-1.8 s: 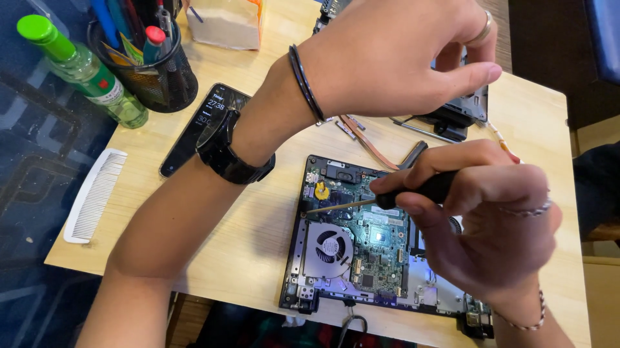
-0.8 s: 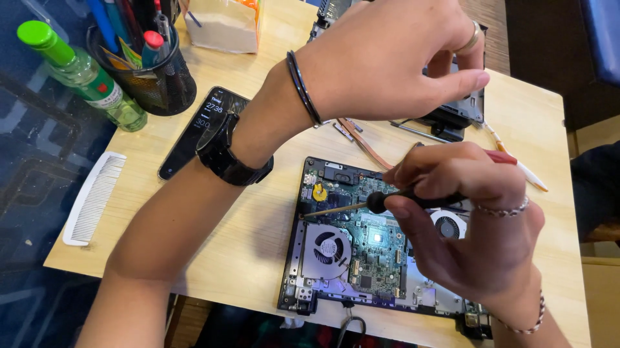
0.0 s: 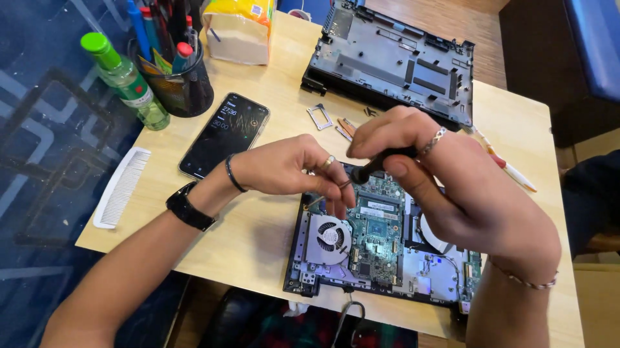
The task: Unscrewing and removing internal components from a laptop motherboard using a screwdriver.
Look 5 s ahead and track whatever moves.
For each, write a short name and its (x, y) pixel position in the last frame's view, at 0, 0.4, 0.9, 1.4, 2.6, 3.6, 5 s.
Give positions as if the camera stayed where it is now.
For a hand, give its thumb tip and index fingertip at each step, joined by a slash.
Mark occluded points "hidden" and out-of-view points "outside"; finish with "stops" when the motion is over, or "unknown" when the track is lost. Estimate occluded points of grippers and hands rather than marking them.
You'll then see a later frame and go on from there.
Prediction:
black-handled screwdriver: (359, 175) (345, 174) (331, 181) (340, 185) (350, 174) (353, 182) (442, 152)
left hand: (343, 198)/(350, 206) (331, 190)/(336, 205) (326, 207)/(323, 202) (329, 215)/(325, 202) (334, 208)/(348, 179) (335, 208)/(344, 198) (297, 200)/(312, 210)
right hand: (395, 158)/(362, 153) (341, 154)/(360, 107) (364, 179)/(346, 153) (371, 158)/(344, 164) (341, 160)/(346, 134) (367, 168)/(364, 136) (465, 121)/(525, 92)

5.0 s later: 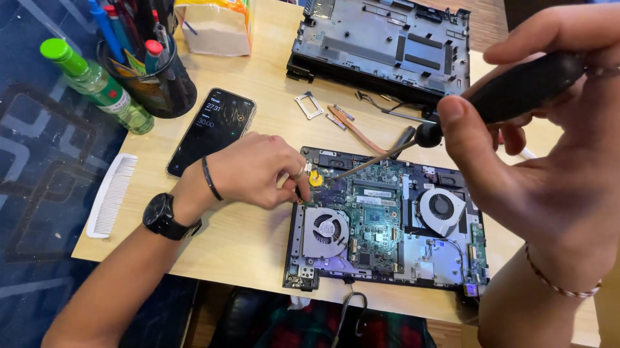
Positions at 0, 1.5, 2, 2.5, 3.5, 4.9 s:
black-handled screwdriver: (428, 134) hidden hidden outside (492, 170) (482, 190)
tiny dark screw: (299, 200) hidden hidden (439, 146) hidden hidden
left hand: (290, 193)/(305, 202) (401, 174)/(383, 168) (424, 147)/(418, 136) (428, 136)/(424, 134) (423, 197)/(432, 194) (425, 212)/(424, 213)

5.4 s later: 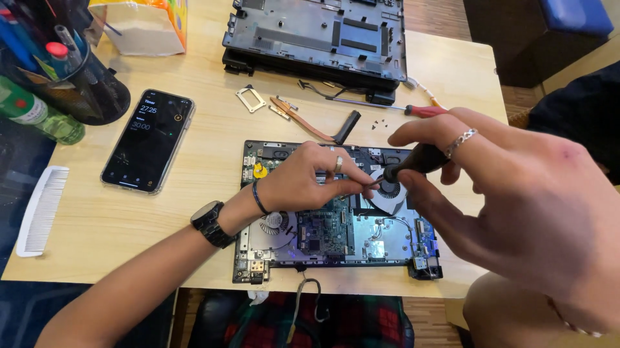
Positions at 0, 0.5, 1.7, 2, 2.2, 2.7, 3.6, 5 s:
black-handled screwdriver: (392, 173) (405, 181) (385, 166) (403, 165) (414, 168) (390, 163) (399, 167) (388, 162)
left hand: (365, 190)/(376, 184) (370, 207)/(373, 171) (367, 206)/(350, 184) (344, 199)/(359, 180) (344, 199)/(351, 191) (354, 199)/(352, 197) (354, 199)/(350, 197) (363, 210)/(354, 198)
right hand: (408, 174)/(402, 142) (375, 170)/(407, 130) (371, 164)/(398, 148) (387, 156)/(416, 150) (403, 154)/(433, 145) (384, 146)/(410, 135) (395, 139)/(410, 133) (366, 153)/(374, 120)

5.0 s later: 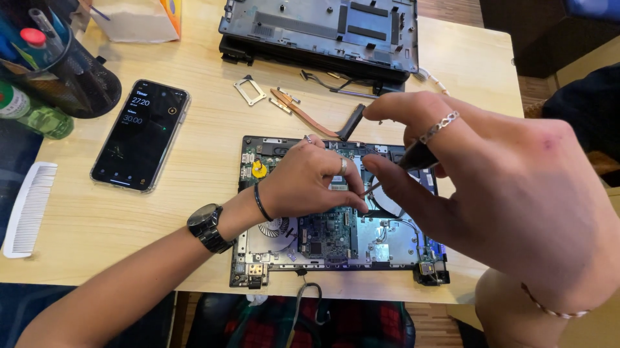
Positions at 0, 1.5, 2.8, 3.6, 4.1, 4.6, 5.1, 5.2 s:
black-handled screwdriver: (399, 166) hidden (503, 112) (499, 123) (438, 89) (261, 119) (274, 98) (272, 101)
left hand: (368, 211)/(358, 198) (338, 130)/(322, 158) (297, 79)/(300, 86) (296, 85)/(292, 99) (285, 75)/(278, 90) (275, 65)/(270, 85) (283, 70)/(277, 87) (283, 70)/(276, 88)
right hand: (374, 155)/(384, 119) (513, 97)/(491, 92) (397, 116)/(397, 119) (400, 121)/(400, 124) (424, 103)/(451, 102) (259, 90)/(285, 63) (271, 62)/(298, 41) (267, 70)/(290, 51)

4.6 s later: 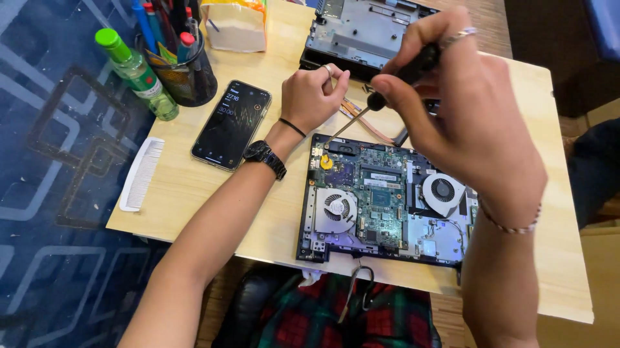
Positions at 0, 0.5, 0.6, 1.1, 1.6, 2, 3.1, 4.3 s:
black-handled screwdriver: (376, 101) (380, 89) (377, 91) (371, 95) (367, 91) (376, 88) (436, 81) (398, 93)
open laptop chassis with motherboard: (395, 204) (395, 204) (395, 204) (395, 204) (395, 204) (395, 204) (439, 195) (439, 187)
left hand: (348, 74)/(339, 90) (352, 79)/(344, 93) (352, 78)/(343, 94) (351, 79)/(344, 94) (355, 71)/(349, 88) (316, 140)/(287, 149) (360, 140)/(366, 122) (376, 141)/(356, 133)
right hand: (379, 79)/(406, 60) (383, 62)/(410, 47) (377, 68)/(401, 54) (369, 74)/(394, 58) (366, 63)/(387, 52) (381, 52)/(394, 51) (448, 53)/(453, 39) (395, 92)/(399, 59)

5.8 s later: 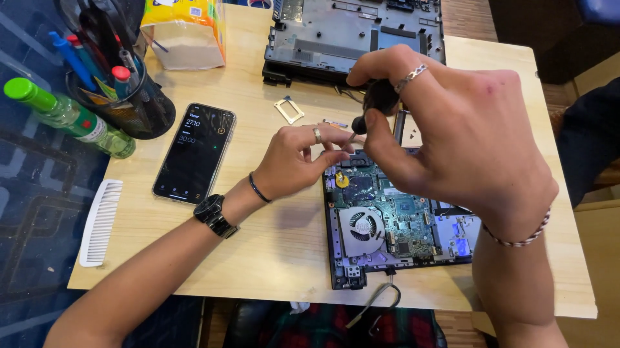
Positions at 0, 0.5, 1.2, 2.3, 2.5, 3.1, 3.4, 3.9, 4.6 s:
black-handled screwdriver: (360, 125) (362, 118) (353, 126) (367, 124) (368, 129) (391, 115) (399, 110) (459, 72) (469, 123)
tiny dark screw: hidden hidden hidden hidden hidden (337, 152) (337, 146) (334, 132) (330, 123)
left hand: (349, 154)/(359, 141) (345, 153)/(357, 144) (354, 164)/(339, 152) (353, 167)/(331, 157) (342, 157)/(342, 151) (334, 162)/(337, 151) (337, 151)/(334, 148) (332, 132)/(335, 136) (329, 124)/(337, 124)
right hand: (372, 107)/(365, 80) (371, 105)/(368, 68) (372, 108)/(360, 89) (344, 117)/(370, 87) (375, 87)/(382, 98) (418, 76)/(413, 76) (429, 69)/(430, 63) (493, 53)/(490, 24) (336, 130)/(338, 113)

